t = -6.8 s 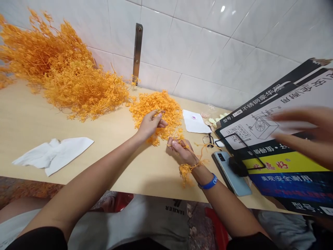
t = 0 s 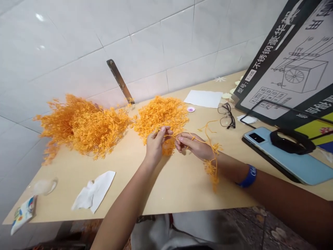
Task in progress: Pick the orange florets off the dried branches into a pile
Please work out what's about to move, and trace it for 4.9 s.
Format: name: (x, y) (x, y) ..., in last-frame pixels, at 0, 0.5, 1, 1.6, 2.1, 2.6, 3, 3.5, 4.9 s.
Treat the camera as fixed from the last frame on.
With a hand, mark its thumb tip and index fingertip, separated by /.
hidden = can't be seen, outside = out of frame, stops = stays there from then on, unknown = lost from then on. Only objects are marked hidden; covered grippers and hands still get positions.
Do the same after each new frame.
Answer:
orange dried branch with sparse florets: (208, 148) (210, 155) (212, 160) (210, 153) (210, 154) (206, 154) (197, 146) (171, 140) (194, 145)
left hand: (166, 127)/(170, 128) (182, 134)/(184, 136) (175, 130)/(178, 137) (169, 128)/(168, 122) (183, 135)/(185, 131) (163, 126)/(167, 127) (147, 122)/(154, 126) (133, 120)/(140, 122) unknown
right hand: (176, 138)/(180, 147) (207, 106)/(215, 105) (173, 149)/(176, 154) (177, 138)/(179, 143) (183, 133)/(178, 142) (182, 135)/(171, 139) (179, 139)/(172, 131) (184, 134)/(179, 120) (182, 137)/(184, 147)

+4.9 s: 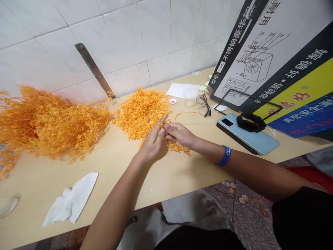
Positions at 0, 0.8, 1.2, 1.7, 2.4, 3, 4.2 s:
orange dried branch with sparse florets: (176, 132) (166, 132) (168, 135) (169, 122) (165, 132) (179, 129) (185, 128)
right hand: (164, 125)/(167, 136) (159, 130)/(161, 132) (161, 129)/(160, 134) (161, 128)/(159, 127) (156, 134)/(165, 139) (160, 135)/(160, 135) (163, 127)/(162, 125)

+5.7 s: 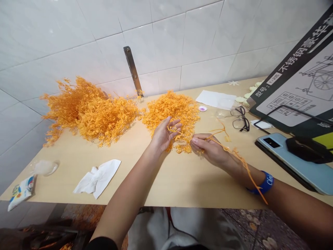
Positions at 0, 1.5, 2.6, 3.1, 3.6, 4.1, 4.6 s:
orange dried branch with sparse florets: (229, 149) (232, 158) (233, 137) (227, 138) (233, 156) (228, 155) (201, 196)
left hand: (169, 116)/(172, 118) (163, 113)/(175, 120) (203, 146)/(197, 121) (188, 124)/(193, 120) (158, 108)/(168, 114) (154, 140)/(148, 126) (144, 231)/(139, 190)
right hand: (191, 139)/(200, 151) (191, 152)/(205, 159) (200, 125)/(198, 124) (194, 130)/(192, 126) (208, 135)/(196, 134) (202, 135)/(196, 130) (158, 198)/(161, 193)

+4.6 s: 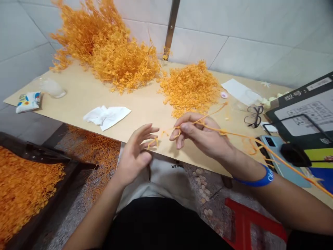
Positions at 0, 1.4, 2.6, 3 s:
orange dried branch with full floret clusters: hidden hidden (119, 44) outside
left hand: (154, 150)/(153, 126) (100, 167)/(102, 168) (127, 80)/(112, 51) (128, 84)/(117, 66)
right hand: (180, 127)/(176, 131) (177, 113)/(169, 103) (126, 31)/(126, 34) outside

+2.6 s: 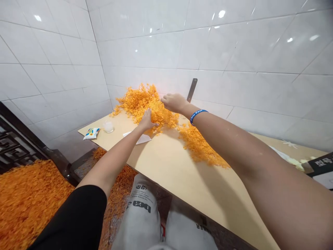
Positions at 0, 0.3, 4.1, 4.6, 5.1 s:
orange dried branch with full floret clusters: (159, 108) (169, 71) hidden hidden (223, 189)
left hand: (158, 126)/(152, 109) (157, 128)/(152, 116) unknown
right hand: (165, 103)/(164, 103) (180, 61)/(179, 61) unknown

